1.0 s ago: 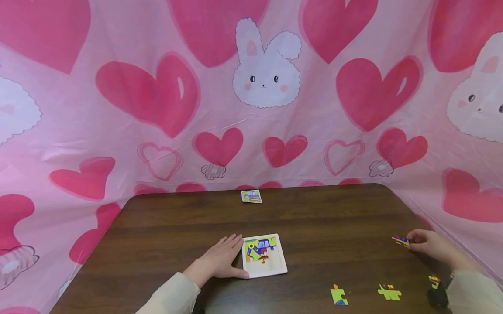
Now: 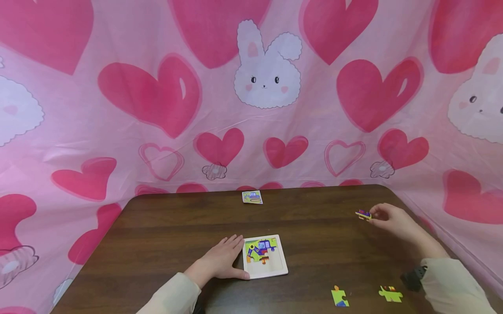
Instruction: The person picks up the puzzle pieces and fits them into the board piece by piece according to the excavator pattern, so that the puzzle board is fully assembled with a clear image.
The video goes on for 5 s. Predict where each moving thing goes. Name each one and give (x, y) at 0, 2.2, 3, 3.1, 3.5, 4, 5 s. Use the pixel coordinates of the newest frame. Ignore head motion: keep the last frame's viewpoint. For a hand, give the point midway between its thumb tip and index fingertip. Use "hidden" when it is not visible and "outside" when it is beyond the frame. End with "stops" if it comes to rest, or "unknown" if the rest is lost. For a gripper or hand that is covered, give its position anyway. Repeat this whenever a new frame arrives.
purple and red excavator body puzzle piece: (364, 215) (272, 251) stops
right hand: (373, 221) (277, 257) (274, 262) (274, 262) (281, 261) (324, 283) (345, 300)

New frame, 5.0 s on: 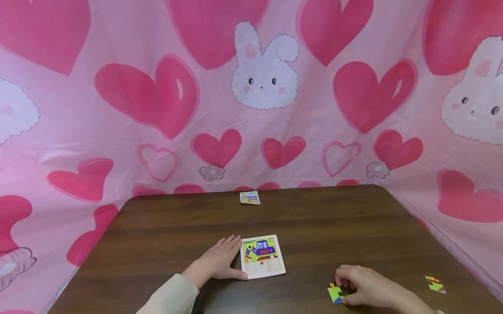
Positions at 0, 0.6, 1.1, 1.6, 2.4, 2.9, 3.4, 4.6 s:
green puzzle piece with blue corner: (336, 294) (295, 264) (263, 266) (253, 268) stops
right hand: (342, 299) (300, 269) (269, 268) (260, 272) (258, 270) (257, 270) (255, 269) (261, 261)

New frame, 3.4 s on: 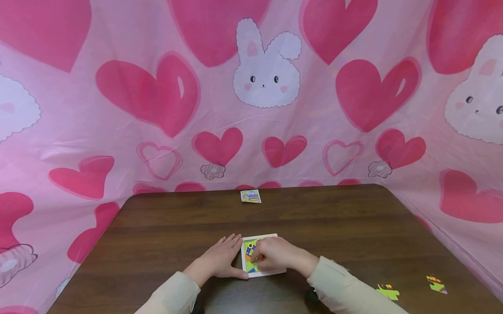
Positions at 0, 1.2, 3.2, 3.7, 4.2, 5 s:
green puzzle piece with side tab and orange edge: (389, 293) (389, 293) (387, 292) (383, 287) (344, 258) (278, 253)
right hand: (255, 268) (262, 260) (397, 298) (393, 294) (352, 263) (285, 257)

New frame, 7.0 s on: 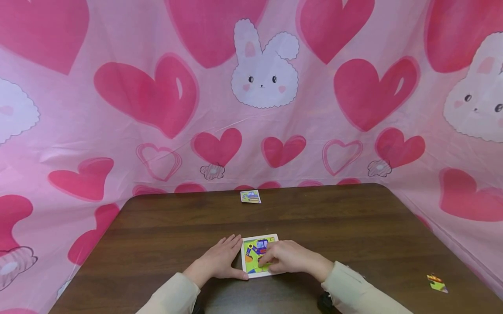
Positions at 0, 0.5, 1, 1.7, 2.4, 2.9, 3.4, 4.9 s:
green corner puzzle piece with orange track: (437, 283) (437, 283) (437, 283) (437, 283) (437, 283) (436, 283) (436, 281) (345, 222)
right hand: (263, 273) (260, 274) (263, 273) (299, 250) (398, 250) (439, 282) (446, 290) (351, 226)

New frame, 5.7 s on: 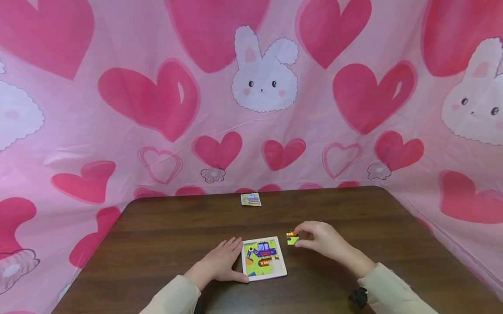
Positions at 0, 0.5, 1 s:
green corner puzzle piece with orange track: (292, 238) (275, 263) hidden
right hand: (296, 243) (277, 268) unknown

